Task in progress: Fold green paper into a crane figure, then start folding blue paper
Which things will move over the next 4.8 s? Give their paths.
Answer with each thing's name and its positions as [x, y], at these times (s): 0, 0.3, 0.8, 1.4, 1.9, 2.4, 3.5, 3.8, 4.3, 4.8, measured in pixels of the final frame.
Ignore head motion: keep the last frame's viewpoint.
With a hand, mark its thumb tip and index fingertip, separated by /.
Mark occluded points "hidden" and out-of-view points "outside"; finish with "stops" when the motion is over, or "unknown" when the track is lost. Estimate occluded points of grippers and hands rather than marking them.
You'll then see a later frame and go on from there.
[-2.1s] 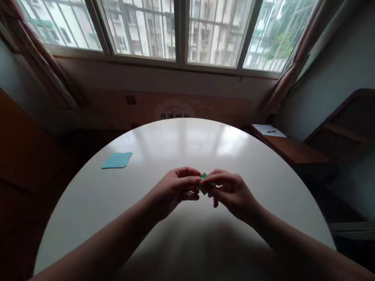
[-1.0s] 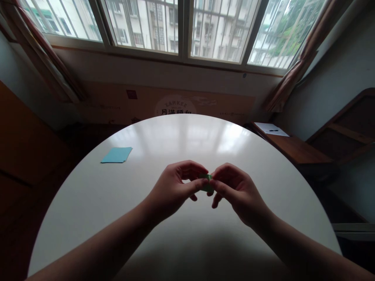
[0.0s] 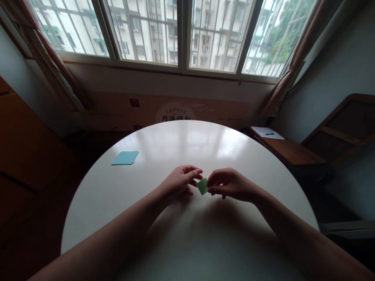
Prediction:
folded green paper: [203, 186] [203, 192] [213, 201] [214, 197] stops
left hand: [204, 171]/[203, 174] [202, 177]/[204, 181] [210, 218]/[219, 220] [211, 212]/[221, 207] [213, 211]/[222, 205] [213, 207]/[219, 204] [211, 208]/[220, 205] [212, 209]/[220, 206] [213, 203]/[217, 206] [214, 208]/[221, 206]
right hand: [208, 192]/[207, 188] [209, 199]/[208, 197] [221, 208]/[218, 208] [221, 199]/[220, 203] [222, 201]/[220, 204] [220, 196]/[220, 200] [221, 195]/[222, 201] stops

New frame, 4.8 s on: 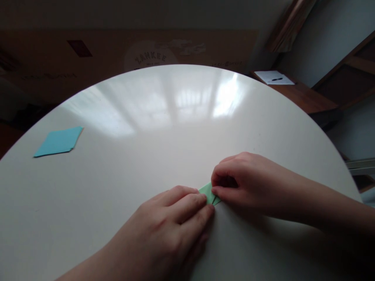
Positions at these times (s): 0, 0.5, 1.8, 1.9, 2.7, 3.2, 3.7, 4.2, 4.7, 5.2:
left hand: [208, 229]/[220, 217] [207, 227]/[215, 221] [211, 248]/[214, 210] [213, 255]/[214, 211] [217, 261]/[219, 214] [211, 256]/[219, 206] [212, 258]/[219, 207] [213, 260]/[219, 209] outside/[218, 212] outside/[221, 213]
right hand: [217, 191]/[222, 198] [218, 189]/[222, 196] [222, 197]/[217, 205] [220, 196]/[215, 203] [225, 197]/[224, 204] [226, 196]/[228, 204] [224, 199]/[219, 205] [224, 199]/[220, 204] [224, 202]/[223, 208] [223, 188]/[222, 196]

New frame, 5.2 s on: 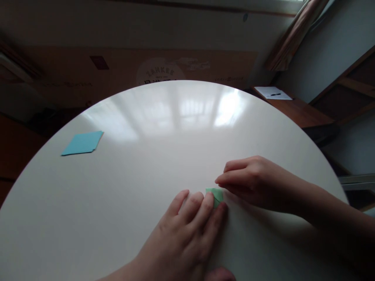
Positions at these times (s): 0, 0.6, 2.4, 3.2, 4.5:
folded green paper: [215, 196] [212, 197] [216, 199] [211, 198] [207, 200]
left hand: [231, 280]/[224, 208] outside/[219, 210] [228, 259]/[221, 209] [214, 234]/[216, 216] [207, 234]/[217, 220]
right hand: [226, 186]/[224, 193] [220, 195]/[226, 204] [231, 198]/[233, 200] [222, 204]/[222, 190] [219, 205]/[217, 202]

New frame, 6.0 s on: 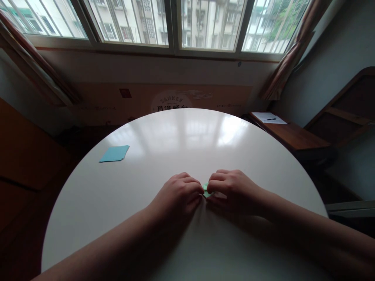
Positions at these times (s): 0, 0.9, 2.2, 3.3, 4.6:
folded green paper: [206, 190] [207, 195] [210, 198] stops
left hand: [198, 196]/[205, 199] [203, 205]/[209, 208] [206, 210]/[213, 211] [205, 212]/[213, 208] [206, 211]/[219, 210]
right hand: [209, 199]/[212, 196] [214, 202]/[213, 202] [218, 204]/[219, 208] [220, 205]/[218, 206] [220, 204]/[226, 210]

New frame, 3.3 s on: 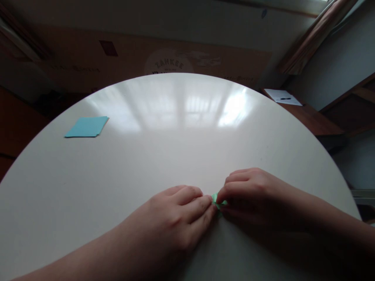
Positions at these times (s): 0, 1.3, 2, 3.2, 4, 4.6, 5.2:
folded green paper: [217, 201] [218, 202] [218, 199] [222, 205] stops
left hand: [207, 224]/[218, 214] [208, 224]/[227, 219] [207, 224]/[222, 219] [211, 247]/[226, 230] [212, 253]/[231, 225] [214, 262]/[230, 228] [220, 271]/[229, 226]
right hand: [227, 208]/[224, 210] [227, 207]/[236, 217] [226, 207]/[233, 216] [233, 212]/[229, 218] [238, 212]/[234, 218] [234, 214]/[225, 219] [241, 211]/[235, 212]

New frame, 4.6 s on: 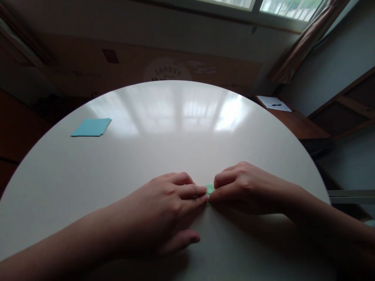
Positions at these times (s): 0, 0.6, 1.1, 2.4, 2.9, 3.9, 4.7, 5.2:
folded green paper: [210, 193] [209, 193] [206, 189] [207, 190] [205, 189] [204, 195] [188, 190] [190, 188]
left hand: [199, 236]/[214, 210] [204, 243]/[213, 208] [212, 255]/[212, 204] [214, 242]/[212, 199] [213, 240]/[212, 201] [199, 210]/[205, 204] [165, 181]/[162, 183] [179, 152]/[176, 156]
right hand: [218, 200]/[211, 205] [224, 197]/[219, 198] [213, 190]/[210, 185] [219, 174]/[209, 170] [211, 184]/[195, 165] [211, 197]/[201, 185] [200, 185]/[178, 187] [198, 186]/[195, 185]

